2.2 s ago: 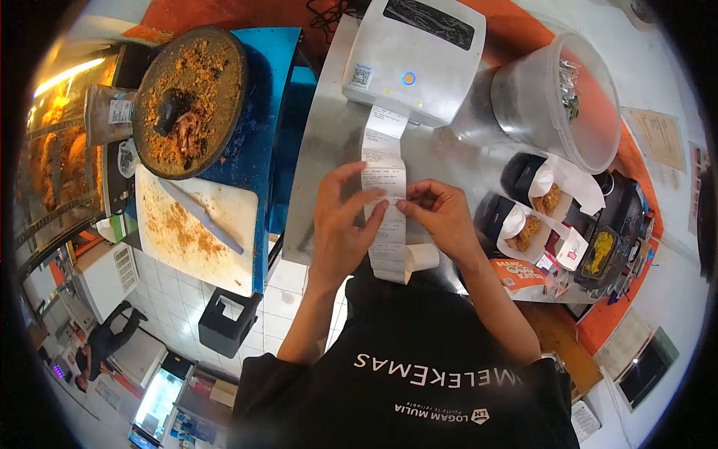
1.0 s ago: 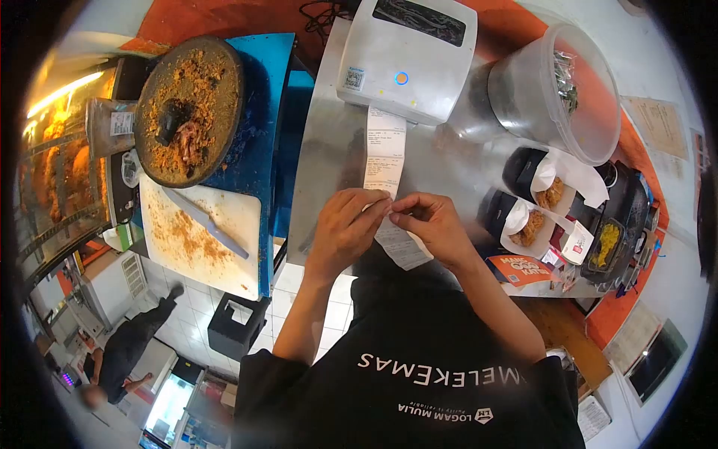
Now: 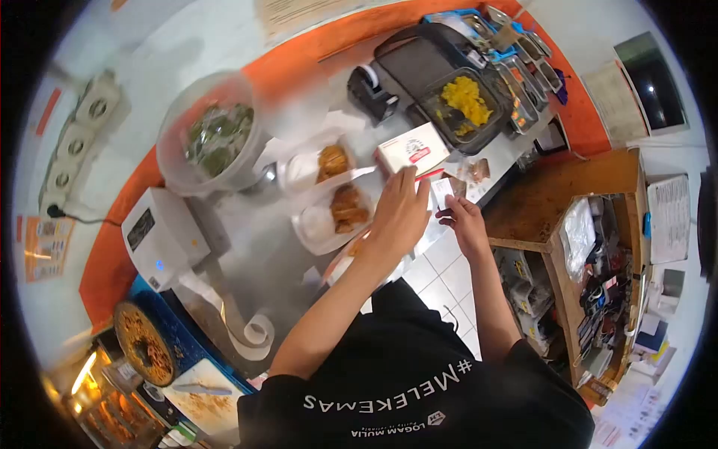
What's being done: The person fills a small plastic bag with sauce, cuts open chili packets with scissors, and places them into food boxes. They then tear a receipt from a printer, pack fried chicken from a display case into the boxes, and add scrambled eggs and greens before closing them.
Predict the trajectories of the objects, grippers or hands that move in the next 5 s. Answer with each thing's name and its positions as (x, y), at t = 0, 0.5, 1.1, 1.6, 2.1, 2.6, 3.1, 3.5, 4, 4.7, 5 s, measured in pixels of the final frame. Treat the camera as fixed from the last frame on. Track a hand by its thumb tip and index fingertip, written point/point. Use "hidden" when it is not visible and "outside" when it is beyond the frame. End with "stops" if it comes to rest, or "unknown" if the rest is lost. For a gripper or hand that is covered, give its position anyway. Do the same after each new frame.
short torn receipt: (442, 193) (415, 199) (415, 199) (472, 181) (533, 241) hidden hidden hidden hidden hidden hidden
closed white box with red logo: (413, 152) (425, 147) (423, 146) (426, 137) (542, 211) (594, 296) hidden hidden hidden hidden hidden
left hand: (428, 215)/(425, 181) (419, 172)/(417, 147) (425, 171)/(416, 147) (426, 160)/(414, 131) (538, 231)/(548, 207) (559, 298)/(565, 281) (462, 348)/(450, 343) (423, 390)/(416, 389) (374, 417)/(378, 413) outside outside
right hand: (448, 197)/(441, 204) (424, 167)/(425, 179) (429, 185)/(435, 188) (483, 183)/(483, 172) (548, 231)/(541, 218) (593, 284)/(589, 280) (535, 266)/(534, 261) (525, 263)/(527, 259) (344, 389)/(340, 388) (158, 392)/(155, 391) (156, 415)/(156, 414)

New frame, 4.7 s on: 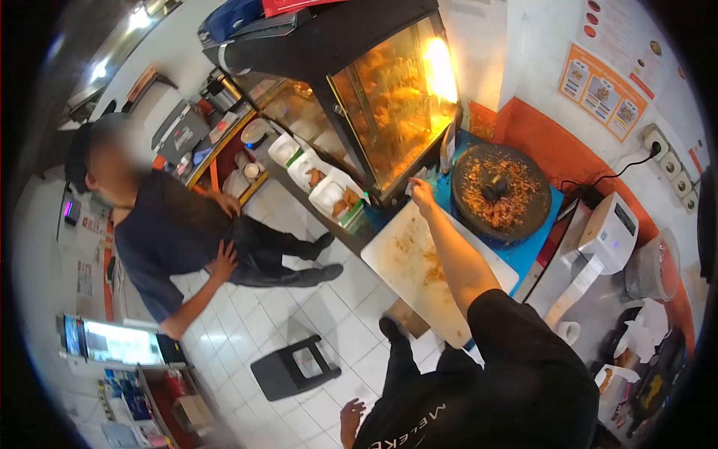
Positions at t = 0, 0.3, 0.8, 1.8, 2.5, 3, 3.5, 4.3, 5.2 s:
sliding glass door: hidden hidden (322, 120) (322, 120) (330, 112) (282, 98) stops
left hand: (358, 405)/(357, 398) (334, 323)/(333, 321) (352, 240)/(347, 231) (342, 259)/(345, 256) (333, 135)/(317, 111) (289, 197)/(285, 184) (288, 228)/(289, 215) (293, 220)/(294, 208) (288, 232)/(289, 223)
right hand: (411, 186)/(406, 179) (417, 187)/(417, 187) (376, 263)/(381, 257) (387, 226)/(357, 199) (344, 197)/(347, 195) (345, 134)/(351, 133) (376, 114)/(365, 112) (320, 166)/(323, 143) (379, 101)/(374, 101)

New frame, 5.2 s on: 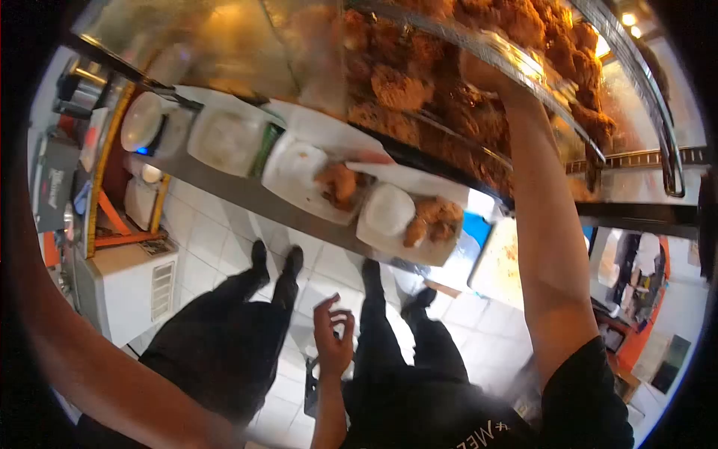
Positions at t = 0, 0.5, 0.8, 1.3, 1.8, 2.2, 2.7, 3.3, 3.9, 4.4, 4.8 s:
long fried chicken piece: hidden hidden (505, 107) (550, 215) (543, 201) (492, 111) hidden hidden hidden hidden hidden
small fried chicken piece: (401, 86) (401, 86) (401, 86) (401, 86) (401, 86) (401, 86) (393, 88) (451, 127) (229, 141) (242, 152) (242, 152)
left hand: (350, 317)/(338, 299) (345, 329)/(328, 312) (356, 335)/(345, 318) (375, 324)/(369, 306) (369, 320)/(363, 302) (365, 317)/(358, 301) (350, 315)/(344, 300) (343, 314)/(336, 299) (305, 345)/(294, 333) (381, 340)/(350, 308) (475, 335)/(472, 334)
right hand: (491, 29)/(486, 26) (495, 39)/(492, 35) (516, 106)/(507, 99) (565, 207)/(530, 177) (541, 214)/(510, 188) (510, 124)/(504, 111) (422, 116)/(408, 103) (495, 137)/(470, 117) (228, 162)/(221, 148) (359, 256)/(375, 220) (506, 296)/(517, 238)

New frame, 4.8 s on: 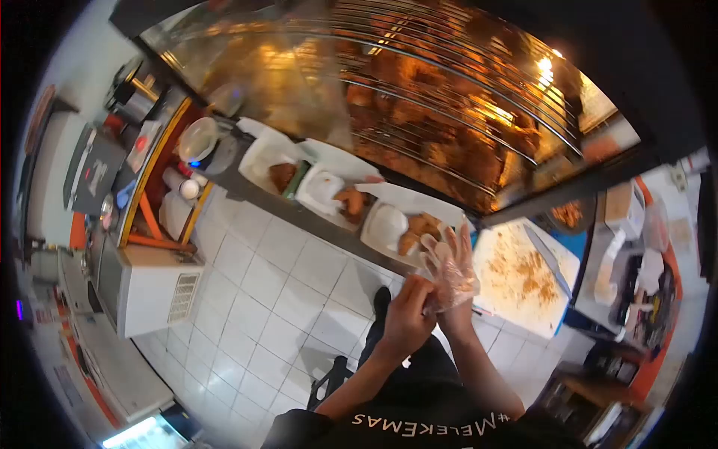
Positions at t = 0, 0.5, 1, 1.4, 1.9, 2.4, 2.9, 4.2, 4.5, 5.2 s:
small fried chicken piece: (282, 175) (282, 175) (282, 175) (282, 175) (282, 175) (282, 175) (282, 175) (282, 175) (283, 177) (258, 168)
large fried chicken piece: hidden hidden hidden hidden hidden hidden (441, 105) (344, 193) (317, 184) (290, 165)
left hand: (437, 299)/(432, 293) (427, 321)/(428, 314) (319, 300)/(321, 291) (314, 291)/(320, 279) (310, 296)/(313, 282) (309, 295)/(312, 281) (313, 298)/(315, 283) (262, 176)/(259, 158) (262, 172)/(262, 162) (243, 170)/(238, 159)
right hand: (449, 256)/(465, 226) (454, 198)/(469, 176) (468, 136)/(474, 138) (461, 133)/(469, 128) (446, 100)/(453, 101) (435, 99)/(443, 106) (441, 108)/(444, 100) (324, 198)/(357, 167) (296, 189)/(320, 162) (274, 174)/(279, 150)

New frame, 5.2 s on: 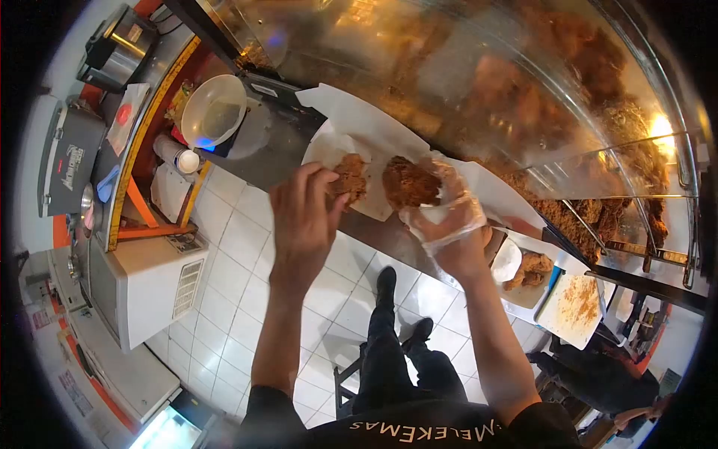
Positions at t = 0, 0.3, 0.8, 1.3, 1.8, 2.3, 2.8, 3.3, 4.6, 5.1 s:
sliding glass door: (494, 79) (494, 79) (494, 79) (494, 79) (494, 79) (494, 79) (494, 79) (494, 79) (481, 39) (607, 176)
small fried chicken piece: (349, 178) (319, 178) (462, 307) (595, 196) hidden hidden hidden hidden hidden hidden
large fried chicken piece: (411, 183) (375, 178) (384, 191) (384, 191) (376, 189) (368, 188) (383, 187) stops
left hand: (346, 197)/(334, 176) (315, 211)/(306, 185) (457, 343)/(445, 288) (369, 396)/(373, 378) (358, 376)/(358, 371) (361, 379)/(358, 373) (366, 366)/(358, 347) (475, 321)/(465, 290) unknown
right hand: (410, 212)/(421, 170) (378, 223)/(368, 186) (490, 330)/(475, 285) (602, 210)/(606, 195) (360, 186)/(365, 180) (366, 192)/(378, 183) (419, 265)/(419, 245) (459, 377)/(488, 337) (566, 385)/(571, 369) unknown

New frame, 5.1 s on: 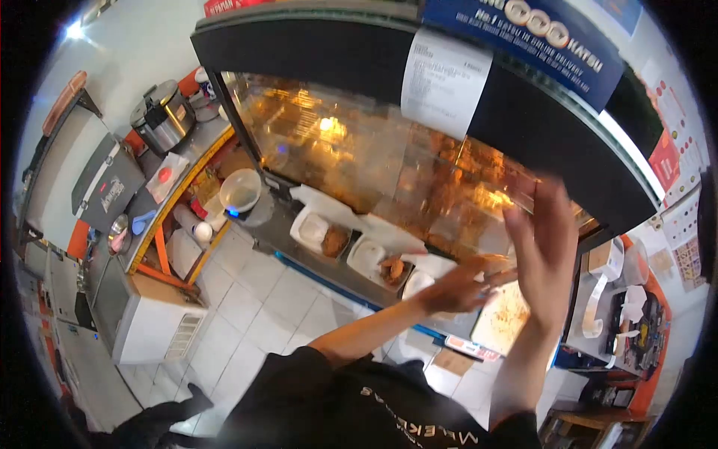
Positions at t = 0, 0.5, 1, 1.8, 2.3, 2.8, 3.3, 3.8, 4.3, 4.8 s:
large fried chicken piece: (334, 241) (334, 241) hidden hidden hidden hidden hidden (610, 307) (592, 310) (587, 291)
green-sided paper food box: (321, 233) (321, 232) (327, 238) (475, 331) (568, 346) (590, 325) (593, 321) (594, 309) (575, 307) (568, 288)
paper box with rice and wings: (378, 263) (380, 265) (382, 264) (534, 364) (599, 363) (618, 334) (618, 331) (608, 330) stops
yellow-sided paper box with rice and wings: (423, 286) (423, 286) (429, 291) (560, 417) (613, 383) (611, 299) (619, 293) stops
printed order slip: (444, 83) (451, 262) (437, 339) outside (599, 415) (599, 332) (632, 350) (621, 352) stops
left hand: (488, 295)/(501, 267) (355, 250)/(349, 242) (360, 248)/(358, 242) (521, 359)/(527, 347) (601, 354)/(600, 349) (619, 329)/(617, 321) (617, 322)/(616, 317) (612, 315)/(610, 311) (590, 290)/(586, 288) (590, 281)/(586, 279)
right hand: (506, 210)/(514, 194) (468, 279)/(469, 266) (445, 313)/(447, 314) (558, 432)/(557, 428) (611, 397)/(605, 401) (609, 315)/(607, 317) (635, 331)/(625, 325) (622, 335)/(614, 333) stops

